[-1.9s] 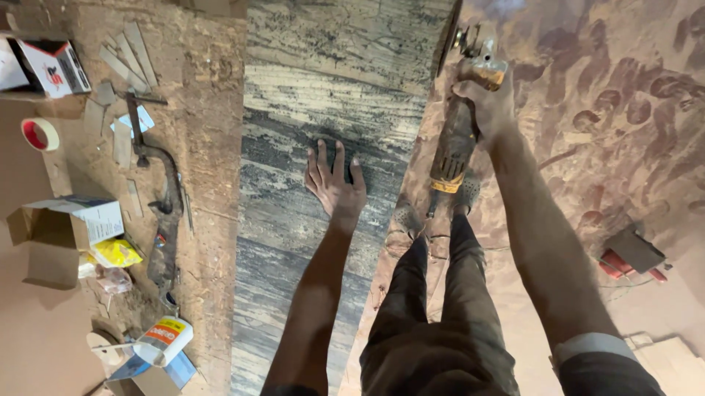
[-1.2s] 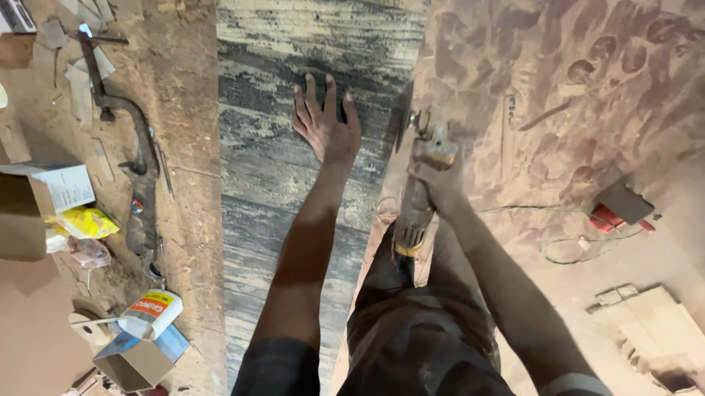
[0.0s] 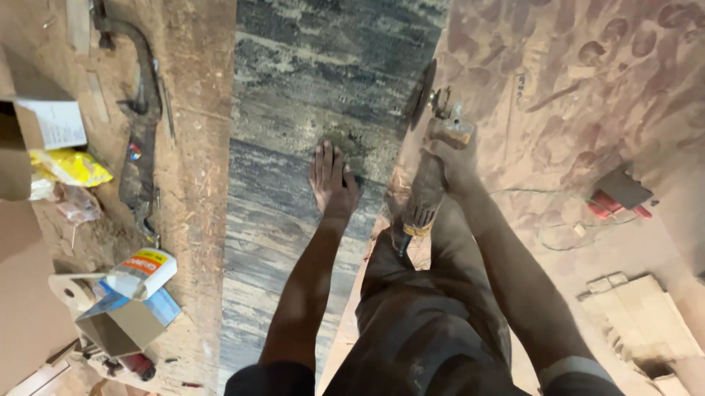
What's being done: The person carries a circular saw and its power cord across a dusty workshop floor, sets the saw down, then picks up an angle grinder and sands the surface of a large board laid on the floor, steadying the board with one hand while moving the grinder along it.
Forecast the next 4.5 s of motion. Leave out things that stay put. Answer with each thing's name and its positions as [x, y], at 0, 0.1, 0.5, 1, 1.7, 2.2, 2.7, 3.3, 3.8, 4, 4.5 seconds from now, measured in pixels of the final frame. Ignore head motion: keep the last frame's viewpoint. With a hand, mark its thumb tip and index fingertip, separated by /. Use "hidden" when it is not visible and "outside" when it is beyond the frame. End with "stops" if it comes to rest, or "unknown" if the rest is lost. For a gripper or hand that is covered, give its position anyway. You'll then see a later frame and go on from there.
dusty yellow corded angle grinder: [435, 157] [428, 175] [410, 226] [437, 142] [399, 247] [417, 198] [398, 250] [385, 296] [391, 265] [384, 286] [375, 330]
left hand: [345, 166]/[337, 147] [345, 164]/[337, 145] [347, 169]/[339, 145] [333, 208]/[322, 191] [336, 198]/[324, 179] [323, 263]/[317, 248] [325, 258]/[320, 242] [319, 283]/[311, 266] [314, 303]/[310, 290] [314, 302]/[310, 288] [306, 296]/[302, 279]
right hand: [431, 145]/[437, 126] [425, 163]/[438, 139] [408, 210]/[418, 192] [435, 123]/[436, 113] [395, 234]/[411, 214] [417, 183]/[416, 173] [393, 236]/[404, 217] [381, 279]/[391, 262] [387, 249]/[390, 237] [380, 275]/[383, 260] [372, 317]/[382, 299]

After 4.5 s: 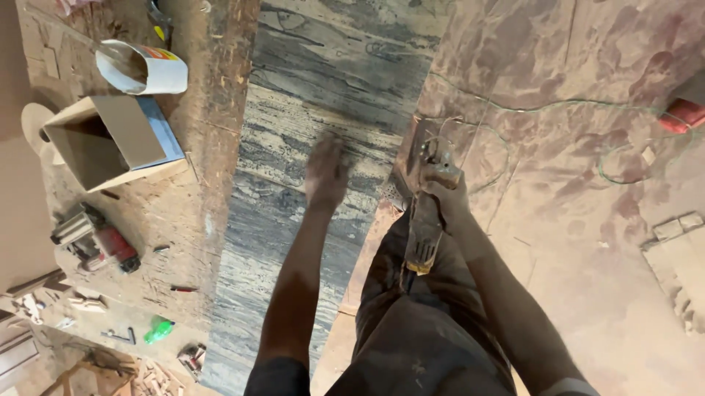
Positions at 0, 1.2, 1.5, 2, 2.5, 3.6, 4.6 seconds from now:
dusty yellow corded angle grinder: [428, 206] [406, 239] [420, 203] [428, 167] [392, 268] [389, 270] [408, 265]
left hand: [343, 160]/[339, 139] [324, 163]/[311, 142] [325, 198]/[312, 179] [326, 202]/[315, 184] [327, 193]/[317, 172] [316, 257]/[302, 239] [294, 272]/[271, 259]
right hand: [427, 185]/[438, 167] [400, 223]/[413, 206] [419, 186]/[421, 168] [426, 150]/[437, 129] [387, 253]/[407, 230] [386, 256]/[398, 234] [408, 252]/[405, 240]

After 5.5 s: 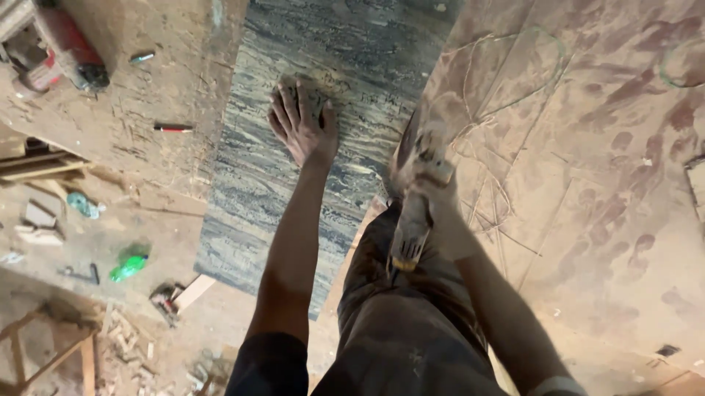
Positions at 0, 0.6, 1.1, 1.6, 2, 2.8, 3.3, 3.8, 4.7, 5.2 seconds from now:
dusty yellow corded angle grinder: [419, 198] [443, 150] [415, 206] [394, 270] [414, 192] [373, 306] [378, 262] [351, 331] [348, 324] [337, 361]
left hand: [328, 102]/[296, 79] [319, 167]/[292, 144] [320, 160]/[292, 139] [318, 187]/[298, 162] [309, 229]/[294, 210] [313, 223]/[299, 204] [307, 241]/[298, 222] [307, 241]/[301, 219] [300, 259]/[296, 241] [304, 254]/[299, 237]
right hand: [414, 185]/[430, 162] [444, 128]/[446, 117] [412, 189]/[425, 165] [391, 251]/[392, 237] [412, 173]/[410, 165] [370, 289]/[370, 276] [376, 248]/[374, 242] [351, 316]/[351, 309] [347, 310]/[348, 302] [335, 346]/[334, 336]

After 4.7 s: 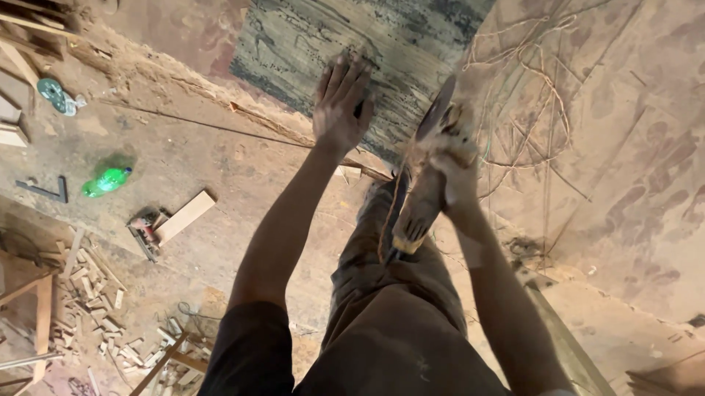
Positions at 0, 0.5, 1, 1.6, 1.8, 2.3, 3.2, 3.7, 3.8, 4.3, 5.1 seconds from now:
dusty yellow corded angle grinder: [432, 179] [393, 251] [418, 198] [394, 250] [399, 240] [406, 227] [402, 242] [402, 239] [402, 235] [435, 187] [404, 246]
left hand: [369, 93]/[367, 66] [377, 84]/[374, 58] [379, 82]/[377, 57] [383, 82]/[379, 54] [384, 82]/[380, 54] [385, 85]/[383, 61] [380, 90]/[381, 64] [380, 86]/[379, 59] [381, 86]/[381, 60] [384, 100]/[385, 77] [377, 93]/[377, 72]
right hand: [433, 159]/[436, 148] [392, 230]/[392, 218] [422, 179]/[420, 171] [393, 234]/[396, 220] [400, 224]/[404, 211] [407, 211]/[420, 194] [400, 221]/[405, 210] [401, 220]/[409, 204] [400, 217]/[414, 199] [436, 169]/[440, 155] [403, 229]/[417, 212]

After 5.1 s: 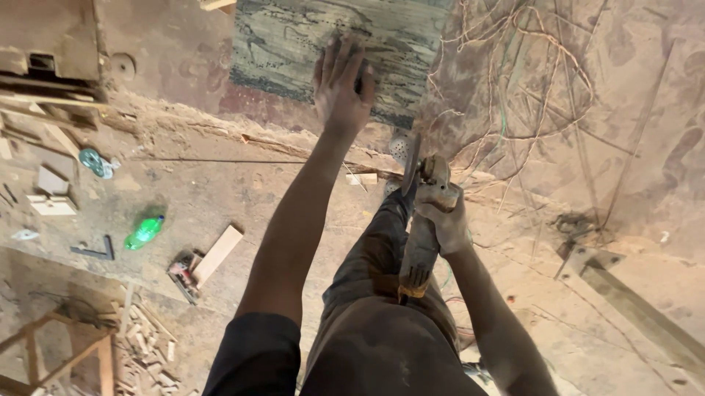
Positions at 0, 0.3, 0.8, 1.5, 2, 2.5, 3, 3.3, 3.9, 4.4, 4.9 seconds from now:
dusty yellow corded angle grinder: [425, 225] [425, 207] [439, 154] [560, 76] [620, 109] [538, 226] [394, 289] [332, 241] [337, 151] [285, 135] [297, 142]
left hand: [363, 68]/[360, 49] [361, 64]/[357, 46] [366, 75]/[361, 61] [380, 97]/[360, 70] [424, 109]/[413, 62] [459, 31]/outside [413, 114]/[430, 110] [364, 13]/outside [340, 14]/outside stops
right hand: [420, 206]/[432, 186] [420, 192]/[441, 166] [436, 138]/[456, 112] [576, 55]/[570, 48] [653, 73]/[639, 63] [572, 218]/[575, 207] [424, 297]/[434, 290] [350, 243]/[364, 238] [359, 140]/[379, 160] [301, 130]/[330, 148] [317, 139]/[333, 150]

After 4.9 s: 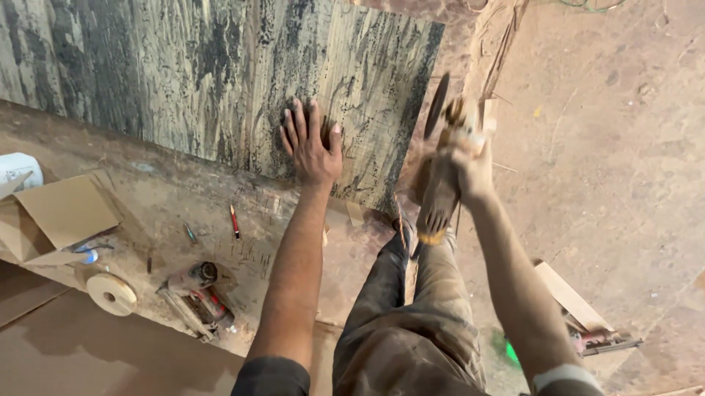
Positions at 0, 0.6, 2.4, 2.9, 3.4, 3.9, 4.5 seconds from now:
dusty yellow corded angle grinder: [446, 171] [442, 159] [406, 270] [424, 213] [453, 125] [453, 139] [447, 158]
right hand: [445, 149]/[459, 134] [435, 133]/[459, 109] [403, 253]/[422, 230] [419, 193]/[438, 173] [447, 100]/[465, 79] [449, 113]/[467, 92] [442, 139]/[447, 123]

